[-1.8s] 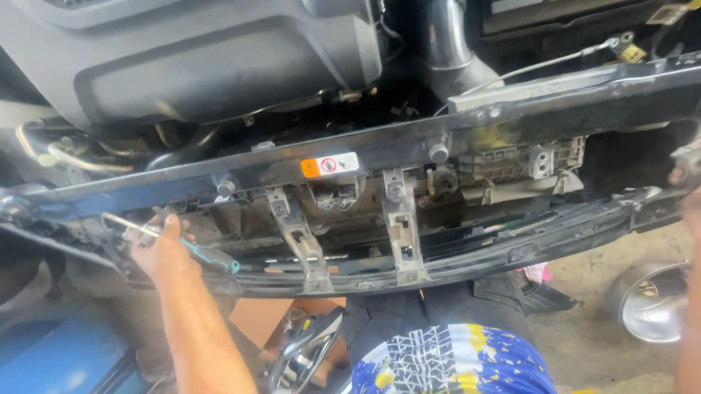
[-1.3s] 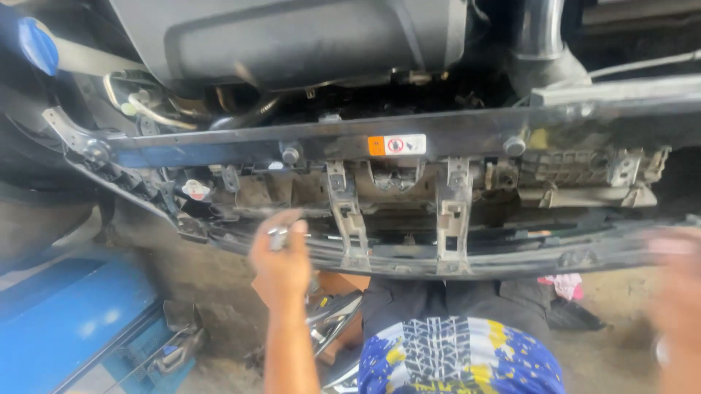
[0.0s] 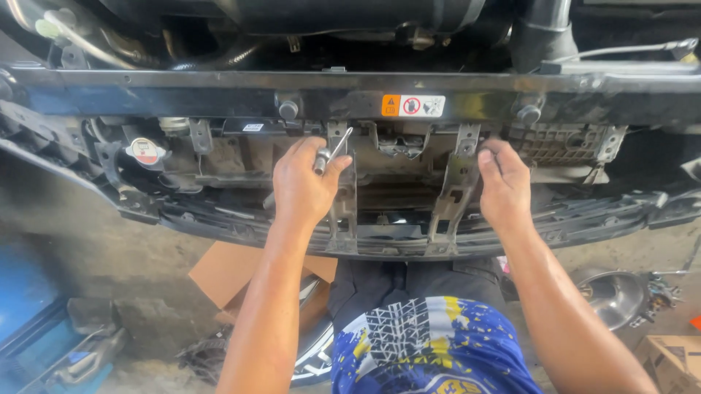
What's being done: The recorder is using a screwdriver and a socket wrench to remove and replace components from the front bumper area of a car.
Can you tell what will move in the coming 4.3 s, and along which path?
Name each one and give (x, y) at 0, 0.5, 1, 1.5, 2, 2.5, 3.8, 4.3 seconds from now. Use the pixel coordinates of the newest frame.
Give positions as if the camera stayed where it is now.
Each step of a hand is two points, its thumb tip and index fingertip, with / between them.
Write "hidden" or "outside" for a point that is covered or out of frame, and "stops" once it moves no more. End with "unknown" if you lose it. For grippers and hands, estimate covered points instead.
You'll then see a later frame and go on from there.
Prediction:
teal-handled socket wrench: (321, 164) (322, 170) (314, 167) (382, 121) (381, 121) (210, 180) (282, 148) (110, 221)
black-handled screwdriver: (336, 149) (338, 154) (327, 149) (483, 122) (490, 115) (220, 158) (293, 127) (110, 205)
black front bumper with grille: (392, 243) (398, 237) (390, 245) (402, 252) (407, 244) (396, 244) (370, 251) (365, 257)
left hand: (350, 158)/(326, 145) (352, 159)/(329, 164) (335, 156)/(312, 138) (455, 112)/(489, 66) (456, 109)/(489, 58) (255, 162)/(225, 142) (303, 143)/(294, 133) (129, 208)/(103, 197)
right hand: (483, 153)/(476, 147) (467, 153)/(480, 146) (457, 153)/(474, 150) (469, 159)/(469, 157) (477, 176)/(477, 171) (471, 182)/(478, 185) (345, 180)/(347, 172) (346, 163)/(352, 161)

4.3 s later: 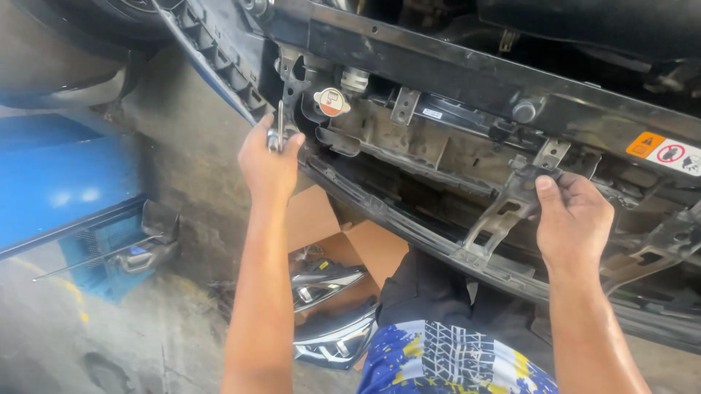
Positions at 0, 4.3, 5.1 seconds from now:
teal-handled socket wrench: (274, 141) (289, 295) (278, 294)
black-handled screwdriver: (280, 125) (294, 282) (284, 282)
black front bumper with grille: (526, 287) (644, 303) (644, 303)
left hand: (295, 136)/(278, 114) (302, 286)/(295, 274) (292, 284)/(287, 270)
right hand: (543, 179)/(544, 178) outside outside

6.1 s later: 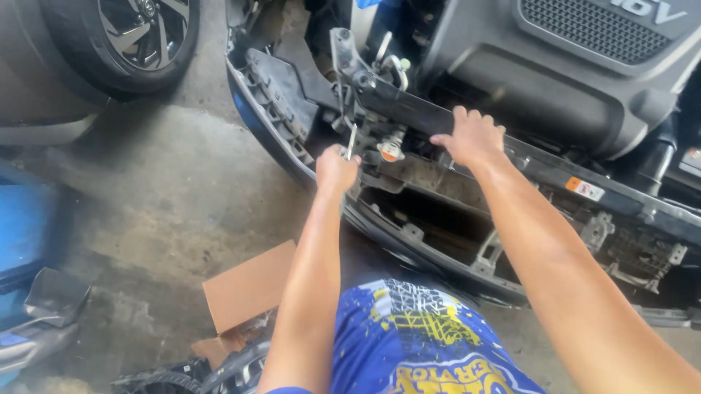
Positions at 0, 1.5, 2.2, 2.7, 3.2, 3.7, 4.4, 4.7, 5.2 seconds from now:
teal-handled socket wrench: (344, 159) (355, 179) (333, 129) (333, 132) (288, 123) (411, 224) outside outside outside
black-handled screwdriver: (350, 147) (363, 178) (345, 147) (330, 123) (294, 87) (421, 188) (673, 387) outside outside
left hand: (359, 158)/(346, 155) (375, 185)/(363, 181) (357, 131)/(351, 125) (355, 135)/(347, 134) (287, 118)/(283, 116) (371, 182)/(366, 195) outside/(666, 388) outside outside
right hand: (431, 140)/(461, 115) (442, 120)/(465, 132) (444, 130)/(470, 144) (462, 130)/(471, 146) (451, 124)/(456, 138) (507, 328)/(505, 322) outside outside outside

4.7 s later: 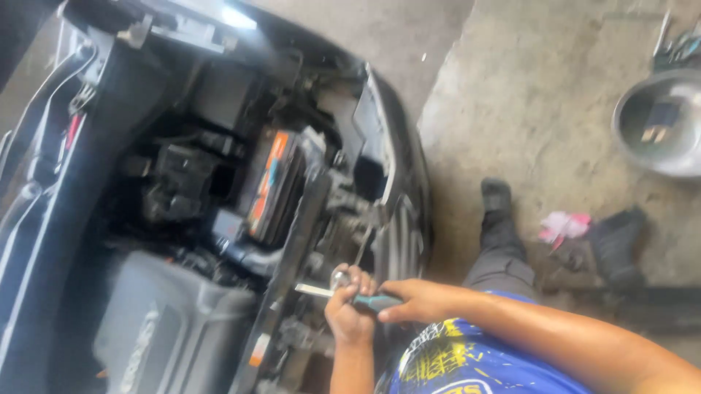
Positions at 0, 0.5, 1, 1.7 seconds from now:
teal-handled socket wrench: (364, 298) (377, 281) (389, 275) (491, 214)
black-handled screwdriver: (334, 293) (355, 291) (366, 276) (373, 160)
left hand: (350, 288)/(343, 270) (357, 271)/(351, 261) (363, 263)/(359, 261) (473, 219)/(469, 218)
right hand: (378, 317)/(379, 303) (398, 298)/(400, 267) (398, 248)/(393, 243) (376, 154)/(376, 151)

